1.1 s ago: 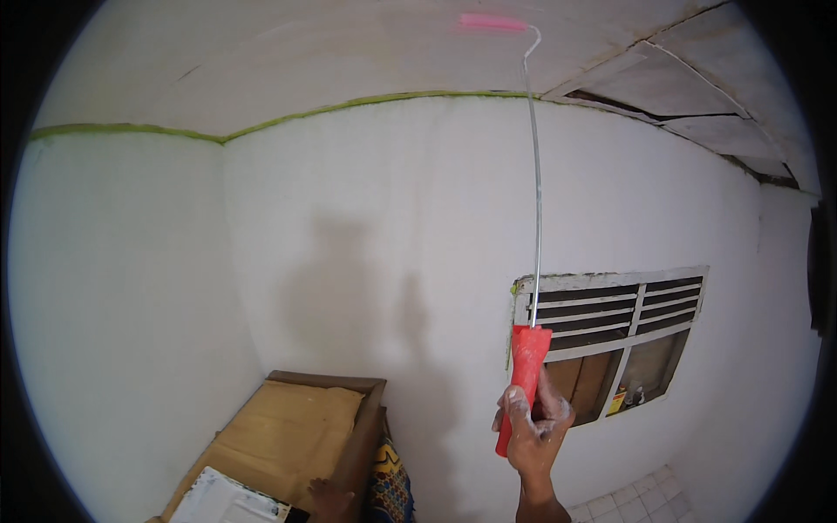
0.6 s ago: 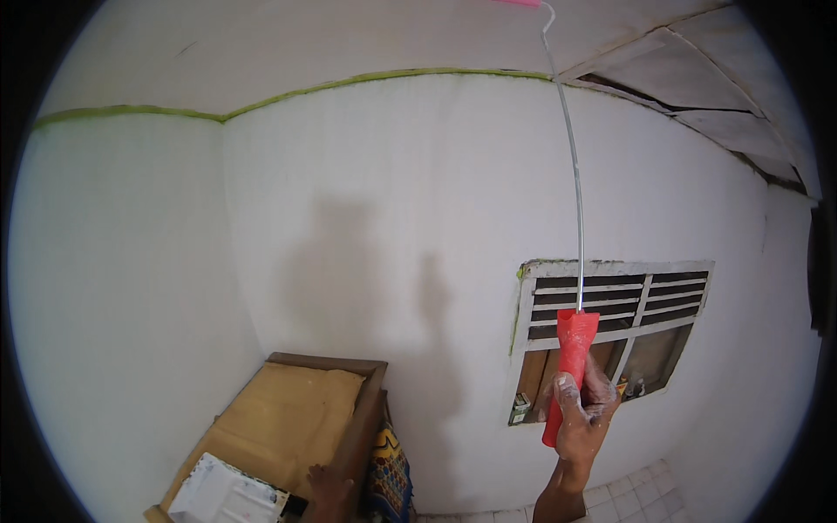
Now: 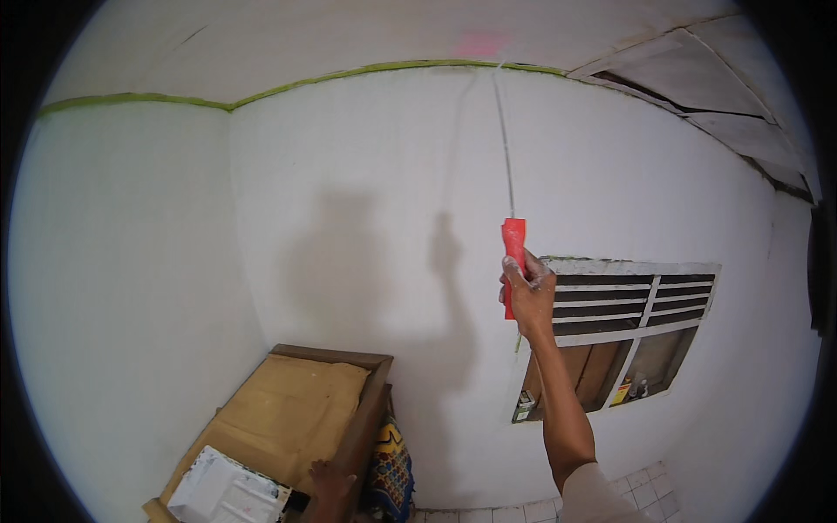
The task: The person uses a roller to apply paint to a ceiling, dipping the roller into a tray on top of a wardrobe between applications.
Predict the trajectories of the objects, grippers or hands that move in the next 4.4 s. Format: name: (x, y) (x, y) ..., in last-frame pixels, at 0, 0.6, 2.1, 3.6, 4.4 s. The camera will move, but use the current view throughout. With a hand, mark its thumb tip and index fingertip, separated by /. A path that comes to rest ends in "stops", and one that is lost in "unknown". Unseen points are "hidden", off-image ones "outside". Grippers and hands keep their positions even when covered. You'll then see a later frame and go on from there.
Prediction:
long paint roller with red handle and pink sleeve: (509, 177) (451, 153) (465, 177) outside outside
left hand: (354, 479)/(328, 465) (353, 480)/(324, 466) (354, 481)/(326, 466) (353, 479)/(340, 459) outside
right hand: (507, 257)/(503, 253) (450, 204)/(449, 204) (469, 253)/(461, 257) outside outside

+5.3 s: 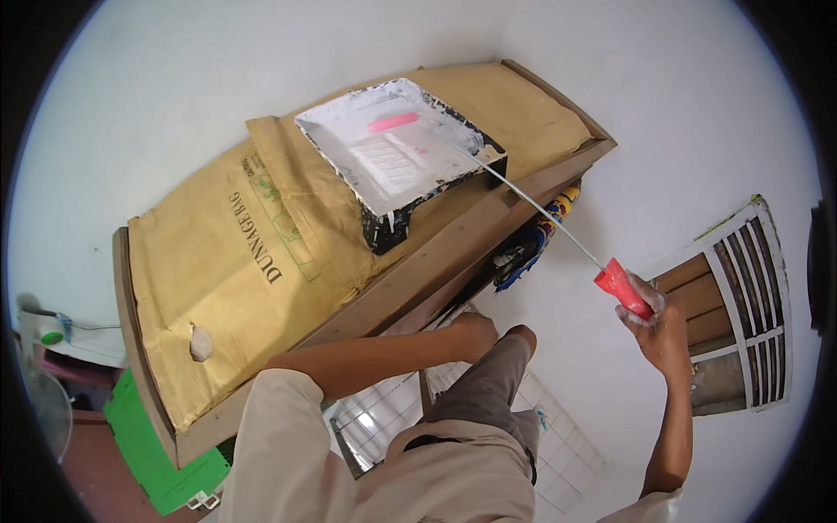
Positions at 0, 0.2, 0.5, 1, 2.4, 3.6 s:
long paint roller with red handle and pink sleeve: (539, 209) (517, 195) (511, 185) (528, 183) (531, 188) (765, 427)
left hand: (469, 356)/(474, 342) (472, 359)/(478, 346) (470, 361)/(480, 349) (475, 360)/(475, 349) (473, 360)/(474, 346) (488, 359)/(499, 334)
right hand: (623, 308)/(632, 273) (606, 286)/(612, 252) (602, 267)/(605, 232) (628, 271)/(635, 236) (617, 277)/(622, 242) (649, 520)/(650, 520)

